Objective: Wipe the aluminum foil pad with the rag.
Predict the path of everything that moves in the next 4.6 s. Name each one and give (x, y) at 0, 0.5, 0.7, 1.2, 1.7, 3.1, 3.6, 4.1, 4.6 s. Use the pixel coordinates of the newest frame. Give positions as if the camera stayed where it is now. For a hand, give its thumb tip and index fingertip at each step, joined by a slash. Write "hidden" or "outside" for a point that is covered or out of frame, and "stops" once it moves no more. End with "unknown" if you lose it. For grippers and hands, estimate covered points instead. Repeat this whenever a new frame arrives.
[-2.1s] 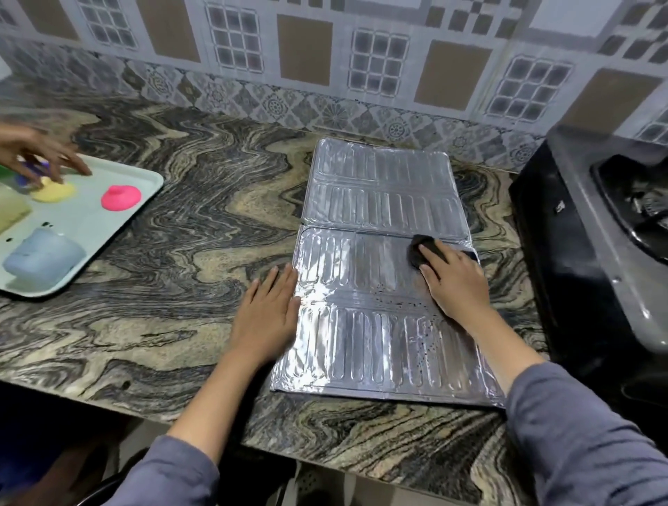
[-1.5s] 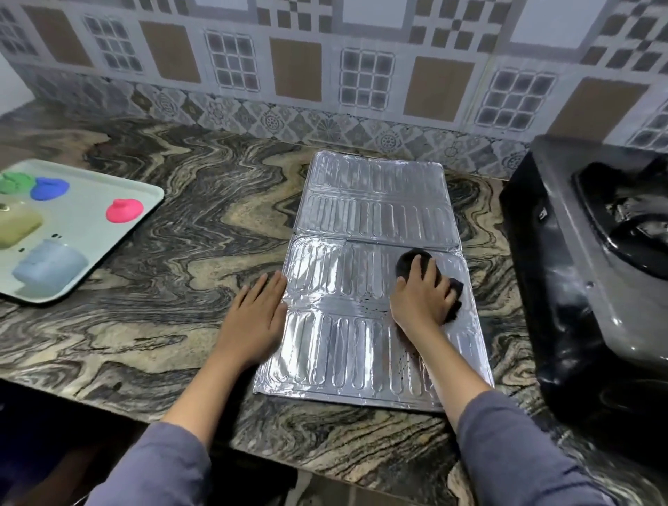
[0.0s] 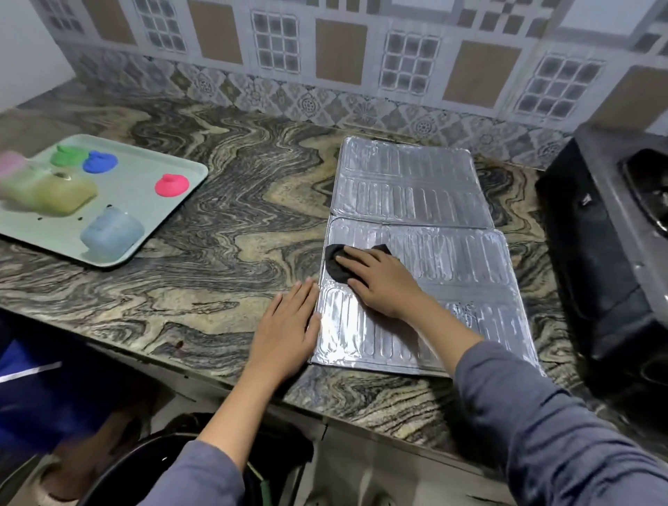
black and red rag: (347, 261) (458, 268) (473, 286) (415, 291) (392, 289) (387, 327) (395, 363) (470, 350) (461, 347)
left hand: (318, 313)/(317, 278) (318, 314)/(317, 280) (318, 314)/(318, 281) (322, 316)/(319, 283) (334, 364)/(318, 304) (336, 370)/(319, 305) stops
right hand: (347, 277)/(337, 254) (452, 283)/(456, 258) (465, 299)/(475, 276) (398, 304)/(411, 277) (379, 303)/(387, 275) (372, 347)/(379, 312) (404, 392)/(385, 359) (466, 357)/(473, 330) (456, 333)/(457, 317)

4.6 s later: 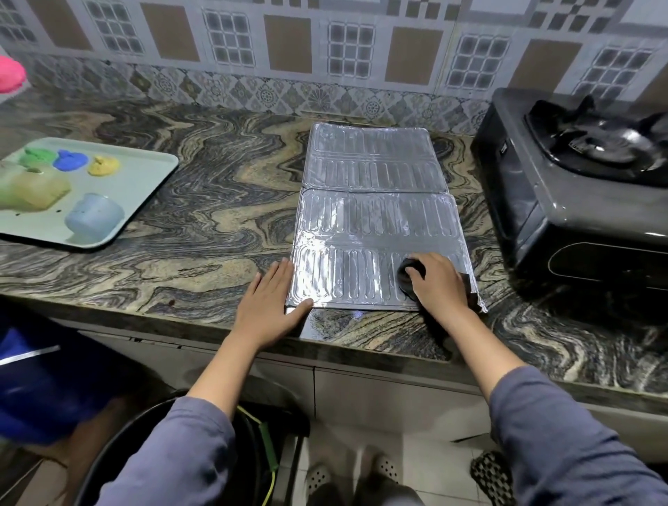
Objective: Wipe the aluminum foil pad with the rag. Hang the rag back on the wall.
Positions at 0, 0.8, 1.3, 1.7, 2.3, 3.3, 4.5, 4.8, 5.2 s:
black and red rag: (415, 278) (385, 204) (398, 156) (423, 139) (459, 45) outside outside outside outside
left hand: (314, 301)/(291, 258) (377, 206)/(368, 173) (379, 99)/(389, 68) (416, 46)/(448, 44) outside outside outside (327, 24)/(308, 9) (315, 205)/(293, 197)
right hand: (410, 265)/(411, 255) (394, 161)/(389, 161) (436, 71)/(433, 67) (490, 54)/(501, 37) outside outside outside outside (319, 183)/(301, 174)

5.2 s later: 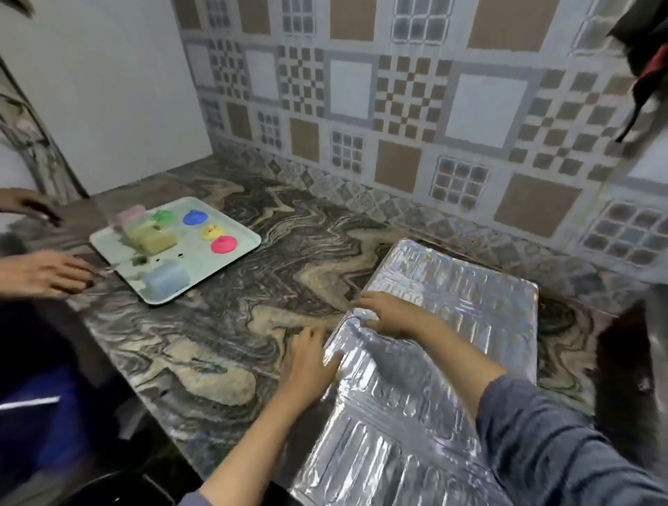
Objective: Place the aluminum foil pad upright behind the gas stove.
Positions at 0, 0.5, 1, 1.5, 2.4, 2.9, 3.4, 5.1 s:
folding aluminum foil pad: (428, 370) (428, 400) (382, 308) (375, 259) (391, 235) (363, 216) (395, 214) outside
left hand: (341, 348)/(326, 325) (339, 371)/(326, 350) (304, 239)/(322, 216) (315, 164)/(333, 151) (339, 139)/(335, 151) (270, 155)/(228, 130) (302, 157)/(276, 126) (667, 163)/outside
right hand: (359, 320)/(349, 301) (356, 328)/(347, 326) (379, 207)/(363, 208) (438, 164)/(420, 162) (462, 137)/(439, 127) (465, 141)/(443, 132) (513, 140)/(484, 134) outside

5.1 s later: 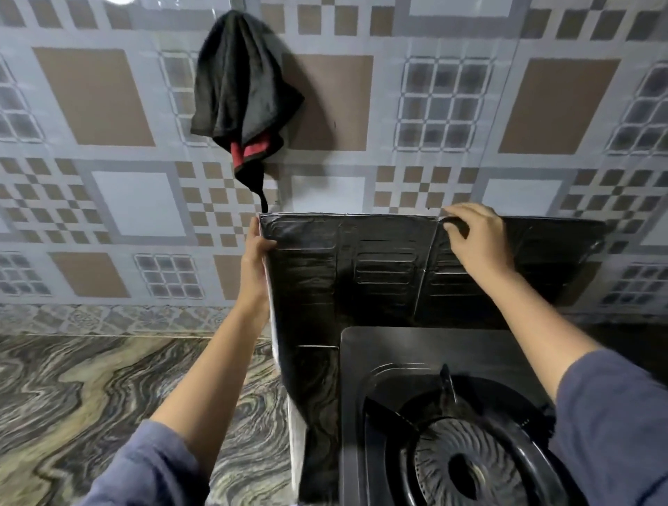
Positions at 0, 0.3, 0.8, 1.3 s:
folding aluminum foil pad: (376, 280) (383, 277) (422, 276) (419, 273)
left hand: (285, 244)/(289, 222) (300, 248)/(295, 215) (355, 247)/(338, 221) (346, 242)/(338, 219)
right hand: (447, 225)/(445, 210) (415, 225)/(410, 209) (444, 219)/(438, 212) (439, 215)/(435, 209)

